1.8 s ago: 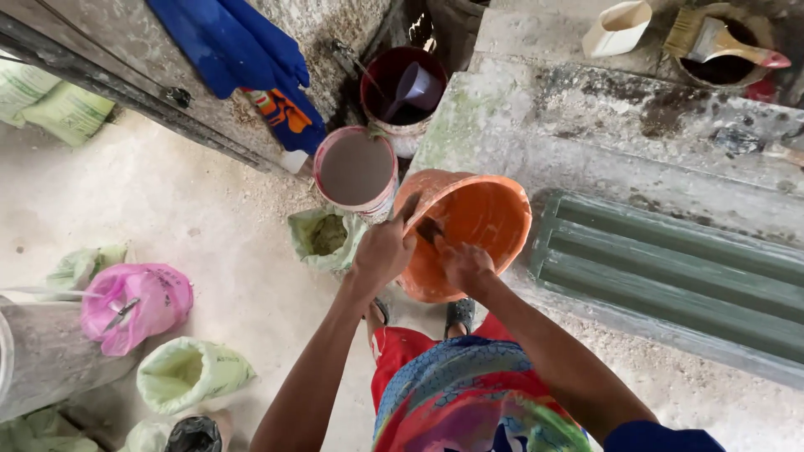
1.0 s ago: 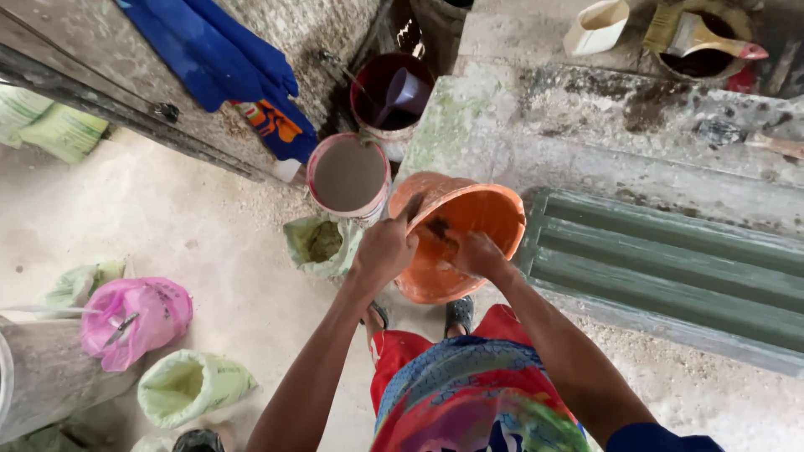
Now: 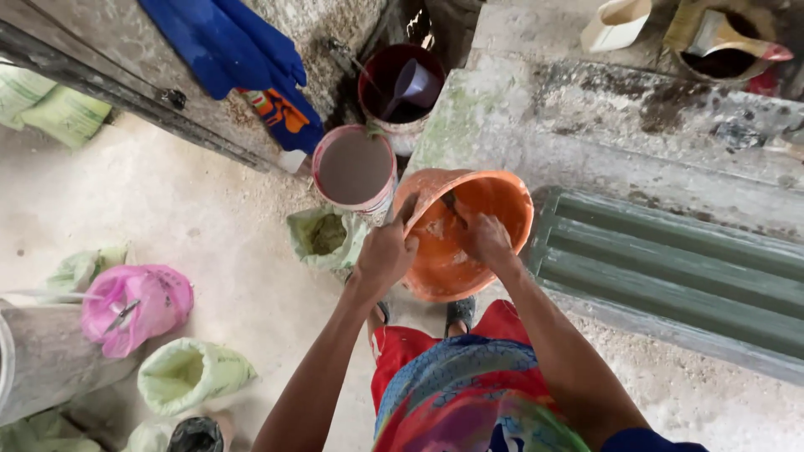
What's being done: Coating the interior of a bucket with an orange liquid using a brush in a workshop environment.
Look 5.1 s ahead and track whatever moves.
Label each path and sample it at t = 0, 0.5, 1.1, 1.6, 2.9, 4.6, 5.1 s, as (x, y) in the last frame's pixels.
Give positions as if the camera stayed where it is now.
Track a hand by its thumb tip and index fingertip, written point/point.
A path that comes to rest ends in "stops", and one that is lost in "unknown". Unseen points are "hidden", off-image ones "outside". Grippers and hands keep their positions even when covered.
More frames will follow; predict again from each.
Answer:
orange plastic bucket: (464, 232) (460, 233) (464, 234) (468, 231) (478, 221) (437, 211) (429, 213)
small dark brush with yellow handle: (457, 213) (461, 210) (435, 234) (463, 219) hidden (447, 261) (462, 247)
left hand: (409, 238)/(411, 195) (408, 239)/(413, 193) (411, 237)/(415, 197) (417, 264)/(413, 214) (473, 277)/(440, 230) (415, 268)/(385, 236) (419, 274)/(385, 252)
right hand: (451, 220)/(453, 214) (472, 220)/(463, 207) (453, 259)/(450, 254) (468, 239)/(469, 227) (466, 261)/(463, 255) (458, 272)/(455, 269) (486, 267)/(473, 251)

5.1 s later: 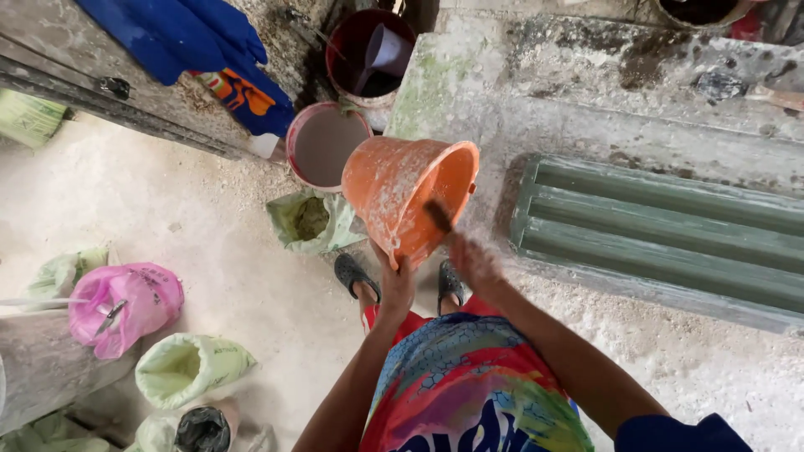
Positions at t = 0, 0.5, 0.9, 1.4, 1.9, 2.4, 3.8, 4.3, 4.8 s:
orange plastic bucket: (410, 197) (413, 204) (405, 209) (403, 199) (406, 198) (375, 192) (349, 212) (359, 218) (371, 219)
small dark brush with yellow handle: (447, 229) (428, 271) (445, 242) (441, 234) (427, 270) (449, 218) (448, 186) (442, 182) (486, 166)
left hand: (404, 260)/(367, 241) (415, 257)/(391, 248) (416, 271)/(407, 258) (409, 256)/(389, 248) (402, 257)/(389, 251) (369, 245)/(355, 241) (360, 265)/(362, 258) (355, 273)/(355, 269) (340, 265)/(336, 266)
right hand: (473, 247)/(458, 232) (439, 277)/(434, 276) (445, 254)/(449, 257) (452, 250)/(433, 229) (439, 287)/(442, 271) (467, 240)/(463, 230) (444, 206)/(446, 198) (445, 193)/(451, 200) (473, 188)/(486, 186)

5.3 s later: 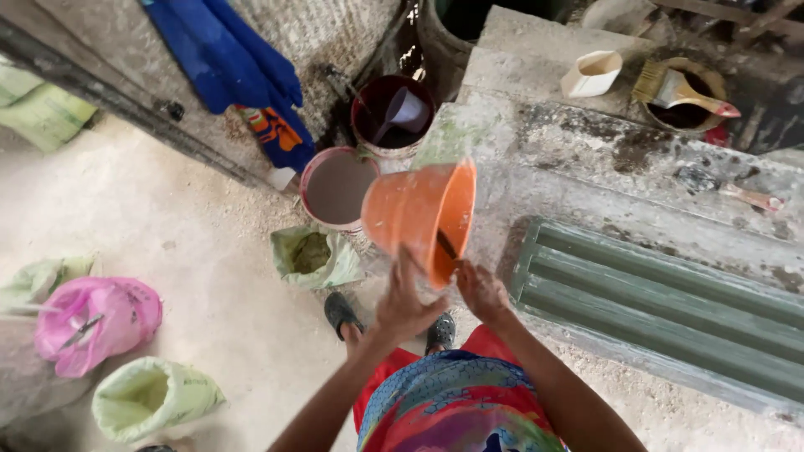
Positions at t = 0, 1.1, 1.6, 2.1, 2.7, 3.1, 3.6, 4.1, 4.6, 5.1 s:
orange plastic bucket: (422, 218) (415, 229) (435, 228) (415, 224) (381, 229) (375, 238) (390, 241) (406, 236) (408, 230) (383, 243)
small dark brush with yellow handle: (454, 256) (436, 295) (467, 277) (491, 256) (449, 256) (470, 247) (472, 233) (421, 292) (434, 279) (429, 275)
left hand: (441, 296)/(401, 241) (396, 284)/(368, 258) (414, 264)/(385, 241) (393, 277)/(375, 261) (382, 283)/(387, 278) (378, 288)/(382, 285) (353, 277)/(334, 261) (407, 246)/(395, 208) (414, 242)/(404, 205) (341, 273)/(319, 254)
right hand: (454, 281)/(455, 266) (442, 307)/(448, 296) (472, 295)/(462, 280) (486, 277)/(500, 269) (446, 281)/(454, 272) (462, 254)/(464, 263) (468, 251)/(476, 250) (429, 294)/(430, 283) (447, 295)/(451, 282) (436, 296)/(437, 301)

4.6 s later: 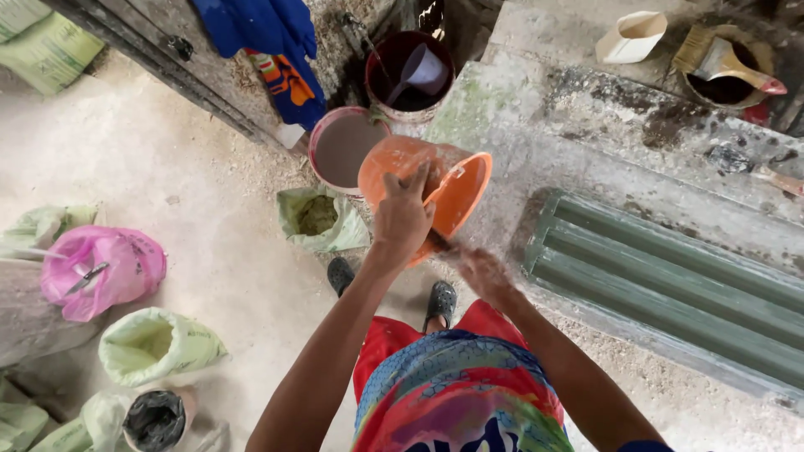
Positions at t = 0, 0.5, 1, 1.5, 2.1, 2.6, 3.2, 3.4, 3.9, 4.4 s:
orange plastic bucket: (427, 192) (398, 205) (237, 181) (176, 155) (401, 147) (515, 152) (481, 184) (472, 188) (477, 180) (539, 146)
small dark brush with yellow handle: (446, 246) (444, 241) (326, 199) (428, 182) (537, 165) (647, 132) stops
wide paintbrush with red-tipped handle: (727, 63) (727, 63) (727, 63) (727, 63) (727, 63) (727, 63) (801, 24) outside outside outside
left hand: (433, 205)/(425, 165) (354, 232)/(331, 213) (226, 242)/(211, 221) (169, 210)/(160, 190) (346, 175)/(352, 169) (464, 162)/(469, 181) (432, 167)/(430, 176) (429, 176)/(424, 181) (438, 176)/(435, 181) (485, 144)/(480, 131)
right hand: (458, 263)/(463, 250) (449, 263)/(449, 267) (340, 227)/(345, 188) (292, 204)/(320, 174) (542, 189)/(545, 190) (676, 151)/(680, 137) (762, 64)/(755, 86) (775, 56)/(776, 61) outside (697, 154)/(729, 154)

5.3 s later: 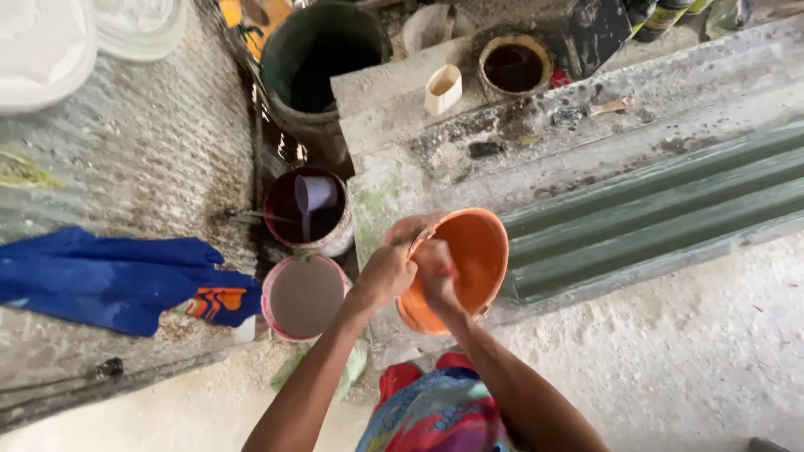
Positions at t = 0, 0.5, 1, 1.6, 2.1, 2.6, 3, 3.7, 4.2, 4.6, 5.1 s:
orange plastic bucket: (450, 269) (459, 266) (464, 292) (439, 310) (421, 326) (416, 329) (419, 320) (408, 326) (410, 321) (405, 323) (400, 321)
wide paintbrush with red-tipped handle: (440, 261) (464, 252) (460, 302) (455, 365) (451, 326) (466, 340) (486, 328) (448, 314) (457, 338) (466, 321) (433, 358)
left hand: (412, 268)/(417, 254) (416, 263)/(421, 236) (430, 344)/(423, 299) (402, 366)/(383, 332) (395, 373)/(380, 322) (401, 397)/(371, 355) (394, 367)/(367, 338) (386, 371)/(360, 332) (402, 382)/(366, 356) (382, 375)/(356, 350) (376, 373)/(345, 347)
right hand: (423, 260)/(424, 270) (455, 248)/(460, 244) (443, 303)/(451, 287) (440, 384)/(451, 372) (437, 321)/(449, 325) (448, 330)/(450, 338) (478, 337)/(479, 338) (442, 315)/(439, 310) (448, 340)/(444, 334) (463, 333)/(459, 326) (441, 369)/(434, 361)

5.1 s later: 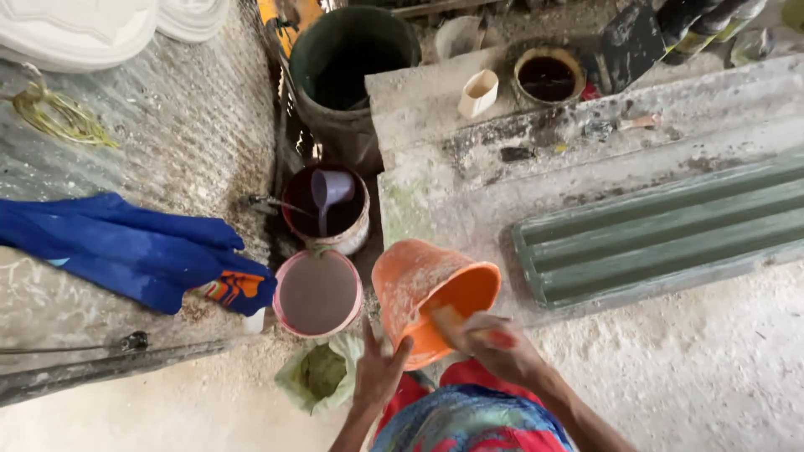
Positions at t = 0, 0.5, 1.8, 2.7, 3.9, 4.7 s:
orange plastic bucket: (431, 299) (421, 308) (442, 295) (441, 301) (428, 308) (448, 286)
wide paintbrush with red-tipped handle: (467, 333) (446, 327) (507, 298) (462, 342) (459, 330) (463, 320)
left hand: (407, 346)/(373, 322) (408, 363)/(377, 334) (416, 335)/(389, 314) (417, 341)/(382, 317) (394, 355)/(374, 332) (417, 321)/(394, 302)
right hand: (475, 345)/(468, 337) (451, 328)/(445, 313) (495, 301)/(490, 298) (460, 330)/(463, 341) (456, 327)/(450, 324) (463, 314)/(465, 320)

